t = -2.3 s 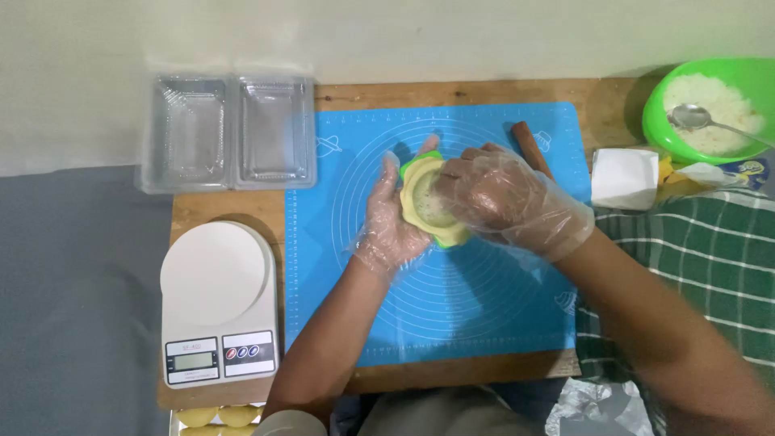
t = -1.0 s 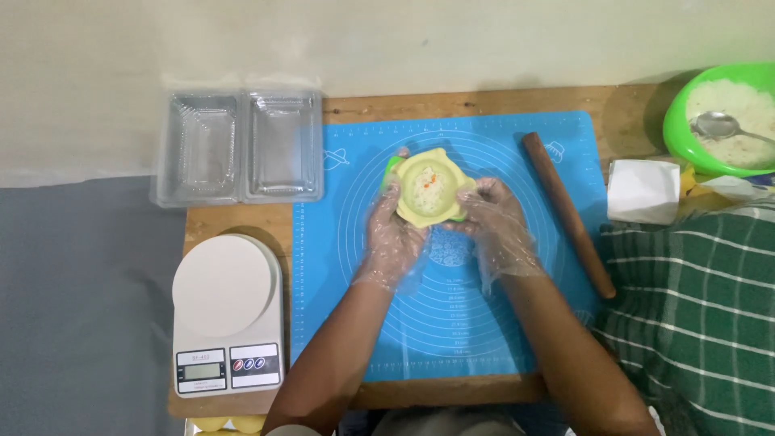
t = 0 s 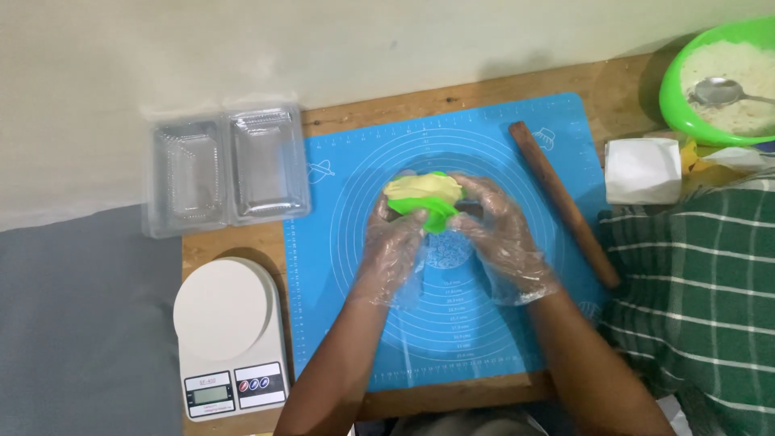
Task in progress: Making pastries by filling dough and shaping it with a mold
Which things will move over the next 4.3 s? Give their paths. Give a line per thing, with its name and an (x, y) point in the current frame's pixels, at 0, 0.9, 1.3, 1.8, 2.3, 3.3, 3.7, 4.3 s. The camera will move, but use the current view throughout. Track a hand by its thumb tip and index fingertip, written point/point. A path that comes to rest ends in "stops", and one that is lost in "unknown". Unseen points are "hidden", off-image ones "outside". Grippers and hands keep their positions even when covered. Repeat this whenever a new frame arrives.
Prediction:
green plastic pastry mold: (425, 208) (469, 225) (448, 238) (449, 233) (444, 239) (440, 228) (444, 239) (438, 236)
filled yellow pastry dough: (423, 188) (459, 213) (443, 222) (445, 221) (442, 219) (432, 216) (439, 223) (432, 219)
left hand: (434, 210)/(411, 176) (473, 235)/(451, 207) (454, 218)/(451, 202) (438, 225)/(426, 213) (424, 216)/(421, 213) (406, 211)/(395, 209) (430, 232)/(413, 220) (408, 214)/(402, 213)
right hand: (443, 221)/(452, 175) (509, 189)/(486, 196) (452, 224)/(459, 218) (446, 223)/(461, 226) (447, 232)/(459, 223) (424, 237)/(440, 200) (428, 242)/(447, 219) (433, 229)/(452, 225)

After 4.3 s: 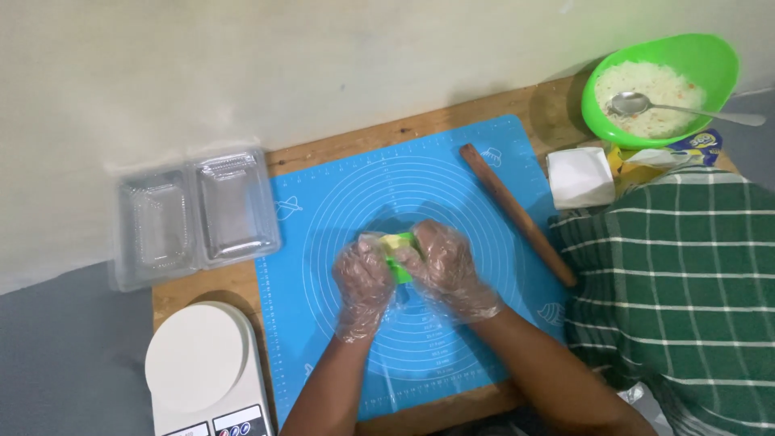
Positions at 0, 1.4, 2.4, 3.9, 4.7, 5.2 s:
left hand: (369, 240)/(364, 240) (373, 242)/(368, 235) (359, 253)/(367, 238) (355, 240)/(354, 232) (396, 262)/(382, 245) (376, 248)/(380, 242)
right hand: (394, 252)/(413, 246) (393, 251)/(413, 242) (381, 273)/(388, 228) (389, 257)/(397, 228) (397, 261)/(411, 246) (394, 254)/(411, 246)

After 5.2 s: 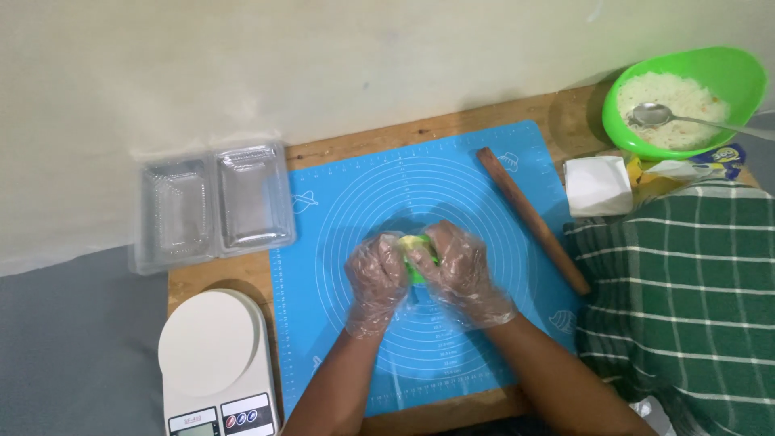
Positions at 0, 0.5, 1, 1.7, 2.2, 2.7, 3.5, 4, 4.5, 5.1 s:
green plastic pastry mold: (418, 260) (418, 254) (421, 257) (406, 250) (407, 250) (413, 255) stops
left hand: (390, 245)/(394, 239) (414, 242)/(405, 230) (416, 255)/(405, 243) (374, 235)/(366, 230) (381, 244)/(366, 233) (388, 248)/(379, 238) (395, 252)/(387, 242) (384, 238)/(379, 234) (394, 245)/(387, 241) (396, 246)/(380, 237)
right hand: (408, 253)/(424, 245) (414, 250)/(435, 240) (410, 253)/(427, 243) (400, 256)/(415, 232) (399, 259)/(412, 218) (405, 259)/(423, 239) stops

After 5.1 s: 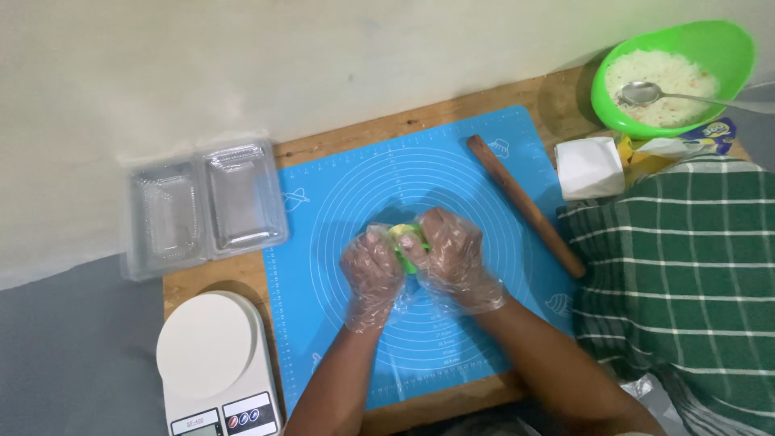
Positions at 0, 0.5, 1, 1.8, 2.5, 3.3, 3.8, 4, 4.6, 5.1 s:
green plastic pastry mold: (408, 248) (404, 248) (438, 217) (408, 218) stops
filled yellow pastry dough: (402, 231) (398, 233) (429, 201) (409, 227) stops
left hand: (390, 238)/(373, 229) (385, 237)/(367, 229) (377, 237)/(381, 196) (414, 234)/(398, 202) (410, 232)/(397, 202) (406, 234)/(397, 202) (405, 234)/(397, 203) (407, 238)/(398, 203) (406, 231)/(397, 204) (414, 224)/(398, 201)
right hand: (400, 240)/(419, 234) (399, 245)/(418, 234) (484, 198)/(463, 206) (418, 227)/(423, 216) (424, 220)/(427, 217) (437, 219)/(436, 235) (435, 214)/(429, 208) (435, 215)/(430, 212) (440, 209)/(436, 210) (435, 205)/(427, 199)

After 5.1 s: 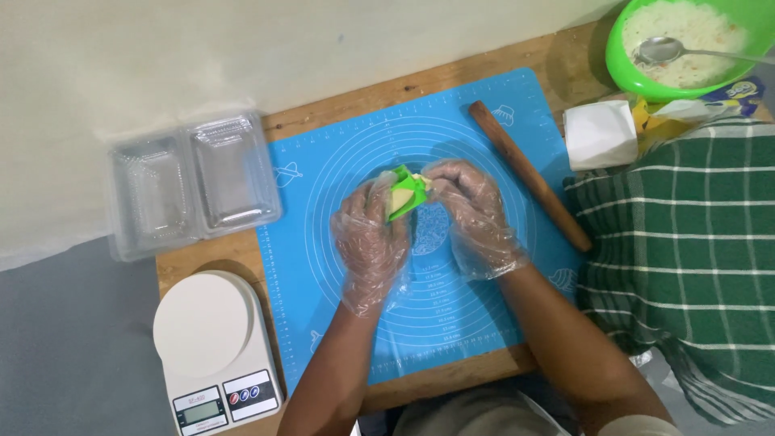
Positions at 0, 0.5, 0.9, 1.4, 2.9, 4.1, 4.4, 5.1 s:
green plastic pastry mold: (406, 194) (413, 199) (405, 204) (381, 195) (366, 185) (396, 208) (390, 207) (409, 216)
small scrap of dough: (425, 183) (432, 185) (431, 195) (414, 187) (417, 207) (443, 202) (439, 201) (490, 228)
left hand: (411, 198)/(393, 174) (434, 215)/(419, 178) (412, 210)/(400, 178) (379, 188)/(375, 167) (354, 192)/(355, 177) (400, 210)/(383, 177) (401, 197)/(383, 186) (418, 202)/(393, 196)
right hand: (432, 177)/(424, 170) (441, 186)/(426, 168) (433, 196)/(430, 190) (419, 201)/(415, 192) (413, 197)/(408, 189) (417, 213)/(416, 191) (412, 221)/(412, 187) (479, 232)/(475, 210)

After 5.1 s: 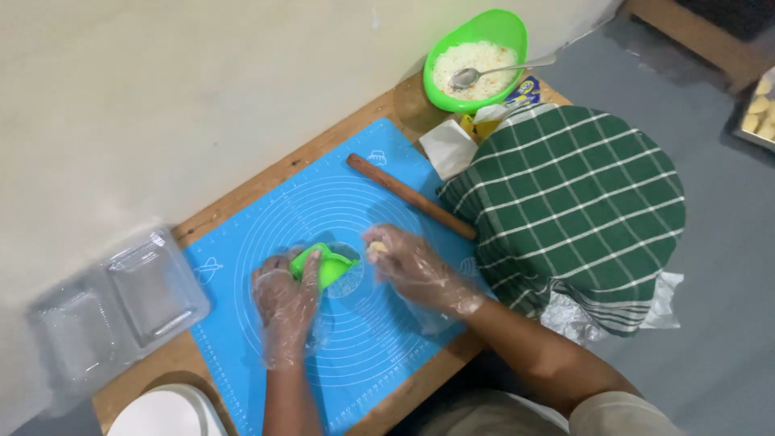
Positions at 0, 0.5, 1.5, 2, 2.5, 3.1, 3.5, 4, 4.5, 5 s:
green plastic pastry mold: (322, 265) (328, 269) (328, 269) (328, 269) (328, 269) (329, 261) (331, 260) (322, 257) (314, 250) (336, 263)
left hand: (321, 251)/(303, 253) (483, 269)/(447, 246) (513, 239)/(513, 217) (507, 241)/(502, 219) (507, 273)/(502, 277) (356, 263)/(315, 231) (357, 266)/(303, 238) (329, 258)/(295, 238) (326, 275)/(302, 258) (334, 270)/(331, 271)
right hand: (366, 254)/(361, 239) (478, 321)/(468, 313) (532, 338)/(522, 327) unknown

